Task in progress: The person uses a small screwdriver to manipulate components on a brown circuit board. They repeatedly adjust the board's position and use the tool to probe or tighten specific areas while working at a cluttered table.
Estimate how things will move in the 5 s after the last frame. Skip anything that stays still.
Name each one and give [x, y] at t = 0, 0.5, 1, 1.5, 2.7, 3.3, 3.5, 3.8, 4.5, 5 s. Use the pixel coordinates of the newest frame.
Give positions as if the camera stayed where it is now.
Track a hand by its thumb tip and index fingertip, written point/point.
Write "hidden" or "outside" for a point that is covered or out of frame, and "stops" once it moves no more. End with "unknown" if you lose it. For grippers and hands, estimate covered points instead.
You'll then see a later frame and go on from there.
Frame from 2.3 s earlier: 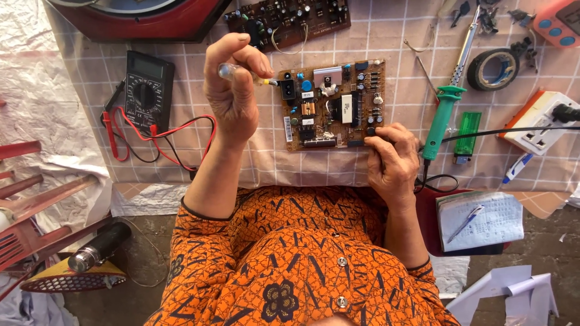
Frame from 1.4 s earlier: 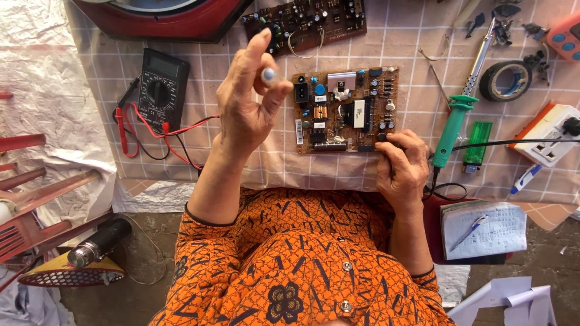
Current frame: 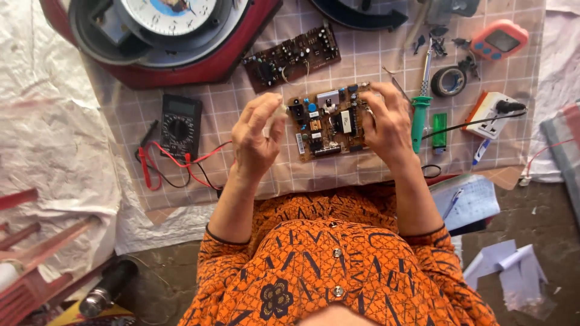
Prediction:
small clear and yellow screwdriver: [280, 109] [272, 119] hidden hidden [282, 102] [285, 105] [278, 105] [279, 106] [286, 101] [283, 111]
light brown circuit board with silver heatsink: [330, 122] [319, 132] [318, 148] [318, 148] [335, 118] [329, 122] stops
left hand: [285, 114]/[281, 98] [277, 123]/[272, 109] [279, 127]/[262, 92] [285, 119]/[287, 102] [297, 103]/[293, 94] [297, 108]/[296, 91] [292, 108]/[286, 90] [290, 107]/[278, 87] [295, 105]/[286, 88] [293, 118]/[284, 102]
right hand: [363, 108]/[360, 95] [347, 112]/[340, 93] [276, 127]/[265, 125] [286, 117]/[270, 116] [334, 128]/[330, 119] [329, 140]/[328, 126] stops

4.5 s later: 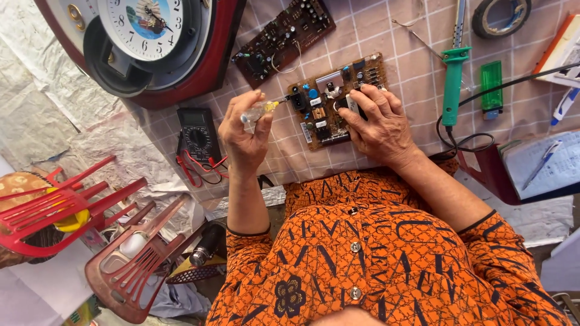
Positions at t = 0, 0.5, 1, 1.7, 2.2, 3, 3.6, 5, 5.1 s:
small clear and yellow screwdriver: [261, 110] [266, 118] [261, 115] [263, 119] [265, 114] [266, 112] [265, 115] [324, 117] [325, 116]
left hand: [272, 113]/[260, 92] [280, 121]/[264, 106] [272, 117]/[244, 94] [270, 123]/[262, 110] [271, 122]/[260, 106] [275, 115]/[263, 100] [274, 119]/[266, 108] [329, 137]/[328, 119] [326, 137]/[326, 117]
right hand: [349, 119]/[342, 107] [348, 118]/[341, 107] [350, 120]/[343, 108] [350, 120]/[343, 109] [350, 119]/[343, 109] [354, 121]/[347, 111] [365, 115]/[353, 116] stops

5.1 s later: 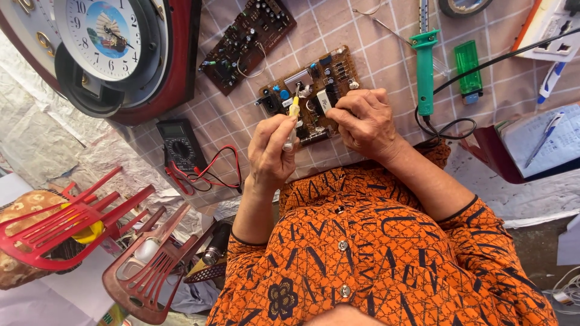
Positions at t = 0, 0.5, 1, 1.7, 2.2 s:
small clear and yellow screwdriver: [293, 118] [290, 119] [294, 117] [298, 111] [319, 111]
left hand: [296, 140]/[295, 118] [296, 135]/[293, 119] [302, 135]/[300, 122] [297, 133]/[302, 117] [327, 127]/[320, 109]
right hand: [342, 110]/[330, 112] [342, 112]/[331, 114] [343, 111]/[330, 113] [344, 111]/[331, 114] [328, 132]/[327, 116]

